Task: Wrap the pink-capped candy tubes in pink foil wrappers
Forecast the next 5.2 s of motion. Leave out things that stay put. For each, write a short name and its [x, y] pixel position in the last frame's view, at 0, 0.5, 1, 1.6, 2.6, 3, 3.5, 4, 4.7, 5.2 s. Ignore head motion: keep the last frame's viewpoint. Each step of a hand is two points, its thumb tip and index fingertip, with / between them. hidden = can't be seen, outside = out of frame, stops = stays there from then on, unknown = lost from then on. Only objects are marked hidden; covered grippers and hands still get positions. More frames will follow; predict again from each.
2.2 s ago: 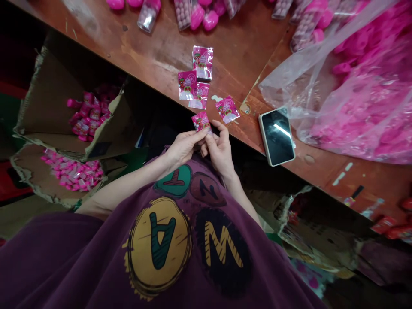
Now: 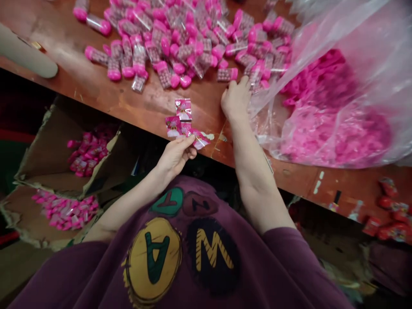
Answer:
pink foil wrapper: [200, 139] [187, 149] [186, 144] [183, 142] [199, 151] [198, 147] [200, 151] [202, 157] hidden hidden
small bunch of pink foil wrappers: [185, 128] [185, 128] [185, 128] [185, 128] [185, 128] [185, 128] [185, 128] [185, 128] [183, 131] [193, 144]
pink-capped candy tube: [227, 75] [221, 85] [215, 95] [215, 142] [214, 162] [208, 164] [207, 165] [205, 163] hidden hidden
left hand: [196, 134]/[193, 143] [185, 141]/[184, 152] [183, 139]/[181, 149] [181, 135]/[179, 144] [201, 145]/[198, 153] [205, 148]/[203, 156] [211, 152]/[205, 166] [213, 163]/[208, 172] [100, 152]/[111, 158] [193, 142]/[192, 154]
right hand: [232, 84]/[231, 88] [219, 70]/[224, 71] [220, 96]/[212, 82] [212, 136]/[210, 137] [207, 167]/[216, 153] [204, 172]/[211, 156] [201, 171]/[212, 156] [207, 169]/[208, 158] [182, 148]/[183, 136] [198, 152]/[196, 154]

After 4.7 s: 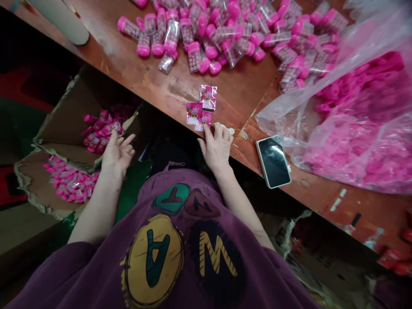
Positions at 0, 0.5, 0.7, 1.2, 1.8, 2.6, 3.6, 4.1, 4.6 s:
pink foil wrapper: [194, 113] [194, 113] [195, 116] [193, 124] [212, 119] [193, 105] [196, 99] [194, 102] [208, 139]
small bunch of pink foil wrappers: [205, 120] [212, 135] [214, 137] [214, 129] [218, 133] stops
left hand: [119, 128]/[128, 136] [213, 133]/[209, 146] [194, 118]/[191, 136] [192, 129]/[191, 134] [217, 123]/[209, 130] [196, 110]/[192, 122] [197, 108]/[194, 120] [198, 107]/[193, 116] [211, 138]/[207, 147]
right hand: [199, 138]/[202, 126] [215, 146]/[212, 147] [217, 146]/[216, 148] [210, 133]/[223, 123] [224, 114]/[222, 106] [340, 17]/[344, 21] [295, 2]/[300, 7] [258, 83]/[257, 87] [237, 110]/[240, 102]

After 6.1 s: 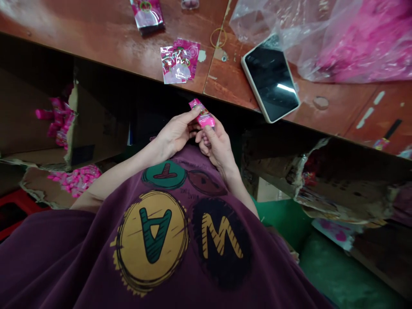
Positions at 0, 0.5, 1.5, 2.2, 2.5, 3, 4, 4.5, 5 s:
pink foil wrapper: [199, 109] [195, 109] [193, 109] [76, 109] hidden hidden hidden hidden hidden
small bunch of pink foil wrappers: [179, 62] [179, 62] [179, 62] [178, 60] [184, 62] [185, 37] [185, 37] [186, 49] [189, 35]
pink-capped candy tube: [207, 126] [203, 125] [197, 119] [79, 108] hidden hidden hidden hidden hidden
pink foil wrapper: hidden hidden hidden hidden hidden [167, 70] [156, 60] [147, 62] [158, 39]
left hand: [203, 102]/[201, 115] [206, 110]/[199, 125] [201, 112]/[197, 125] [97, 112]/[112, 111] [167, 71]/[174, 92] [166, 83]/[172, 90] [159, 54]/[158, 74] [149, 47]/[150, 72] [166, 27]/[163, 62]
right hand: [205, 122]/[203, 112] [200, 124]/[203, 110] [194, 121]/[201, 105] [173, 97]/[175, 78] [188, 82]/[194, 64] [177, 85]/[181, 63] [158, 62]/[169, 47] [185, 46]/[200, 27] outside

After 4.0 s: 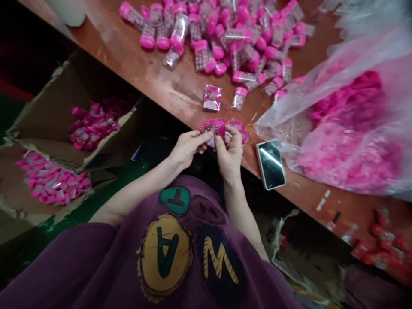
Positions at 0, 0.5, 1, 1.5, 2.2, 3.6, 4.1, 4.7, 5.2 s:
small bunch of pink foil wrappers: [237, 130] [228, 131] [236, 132] stops
pink foil wrapper: [211, 131] [204, 129] [219, 121] [217, 120] [224, 136] [209, 131] [324, 140] [297, 110] [228, 125]
pink-capped candy tube: [245, 77] [245, 77] [245, 77] [243, 105] [242, 147] [243, 159] hidden hidden [257, 149]
left hand: [216, 131]/[208, 139] [210, 123]/[203, 135] [226, 121]/[213, 133] [220, 119]/[214, 129] [228, 140]/[221, 150] [215, 119]/[206, 135] [313, 159]/[299, 165] [296, 113]/[276, 130] [238, 124]/[231, 136]
right hand: [213, 135]/[220, 127] [228, 129]/[237, 121] [241, 109]/[238, 105] [247, 77]/[246, 75] [228, 142]/[233, 143] [237, 157]/[241, 152] [273, 145]/[260, 144] [251, 141]/[248, 145] [258, 147]/[247, 143]

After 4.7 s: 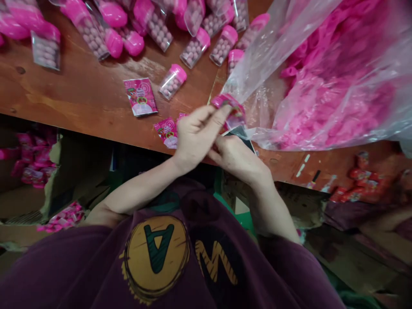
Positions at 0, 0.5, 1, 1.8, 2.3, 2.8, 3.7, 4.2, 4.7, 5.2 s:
pink foil wrapper: [229, 106] [165, 130] [164, 137] [175, 150] [181, 151] [174, 150] outside stops
pink-capped candy tube: hidden [207, 156] [196, 169] [191, 167] [189, 169] [179, 159] [1, 78] stops
pink-capped candy tube: [173, 82] [173, 82] [173, 82] [173, 82] [173, 82] [173, 82] [178, 76] [213, 135] [194, 140] [186, 145]
pink foil wrapper: hidden hidden hidden hidden hidden hidden [162, 132] [162, 130] [172, 145] [159, 140]
left hand: [239, 100]/[221, 128] [174, 130]/[175, 143] [177, 141]/[178, 152] [184, 149]/[183, 154] [193, 157]/[190, 167] [190, 162]/[180, 174] [167, 139]/[171, 144] [165, 140]/[169, 140] [165, 148]/[162, 138] [169, 143]/[162, 155]
right hand: [207, 137]/[206, 140] [208, 151]/[202, 141] [192, 168]/[200, 148] [192, 165]/[192, 144] [195, 163]/[191, 146] [181, 166]/[184, 147] [167, 72]/[179, 50] [198, 136]/[210, 130] [175, 144]/[188, 127] [166, 149]/[179, 132]

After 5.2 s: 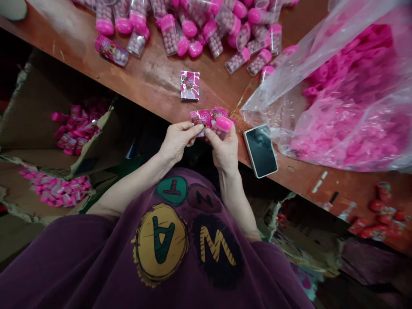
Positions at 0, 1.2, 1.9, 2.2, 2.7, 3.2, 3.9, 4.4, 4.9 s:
pink-capped candy tube: [222, 127] [212, 141] [209, 138] [206, 137] [204, 137] [206, 135] [189, 123] [106, 62] [106, 62]
pink foil wrapper: [200, 120] [197, 123] [196, 120] [199, 120] [194, 122] [200, 123] [186, 117] [103, 61] [103, 61]
left hand: [209, 123]/[198, 134] [200, 115]/[196, 133] [212, 127]/[204, 137] [212, 128]/[204, 140] [208, 129]/[203, 144] [210, 127]/[203, 141] [194, 122]/[189, 137] [178, 98]/[180, 113] [205, 131]/[210, 124]
right hand: [206, 126]/[215, 119] [212, 134]/[213, 132] [207, 142]/[214, 127] [210, 142]/[210, 132] [206, 142]/[213, 131] [202, 141]/[210, 128] [196, 126]/[194, 118] [230, 96]/[225, 94] [215, 49]/[217, 41]

